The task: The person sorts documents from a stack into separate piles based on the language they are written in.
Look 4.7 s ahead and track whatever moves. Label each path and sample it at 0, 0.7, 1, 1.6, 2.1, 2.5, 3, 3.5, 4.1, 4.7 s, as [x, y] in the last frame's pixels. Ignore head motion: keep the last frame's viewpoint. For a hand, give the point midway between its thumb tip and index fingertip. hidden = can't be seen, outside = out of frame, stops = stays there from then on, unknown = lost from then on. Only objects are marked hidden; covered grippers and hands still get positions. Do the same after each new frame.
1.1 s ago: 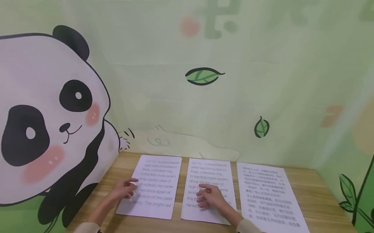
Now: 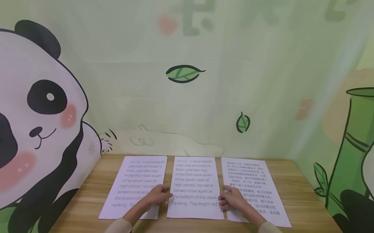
white sheet with English text: [195, 186] [195, 186] [193, 188] [194, 189] [193, 187] [191, 185] [183, 183] [167, 184] [148, 185] [138, 186]
left hand: [171, 187] [171, 184] [171, 186] [170, 190] [169, 189] [167, 188] [159, 185] [143, 186] [126, 186] [117, 184]
right hand: [219, 184] [215, 184] [212, 185] [214, 187] [214, 186] [213, 186] [205, 186] [189, 187] [172, 186] [160, 184]

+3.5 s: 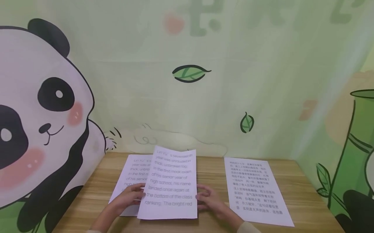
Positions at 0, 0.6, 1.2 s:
white sheet with English text: [171, 183] [153, 183] [142, 184]
left hand: [147, 184] [130, 184] [122, 182]
right hand: [193, 185] [176, 184] [164, 182]

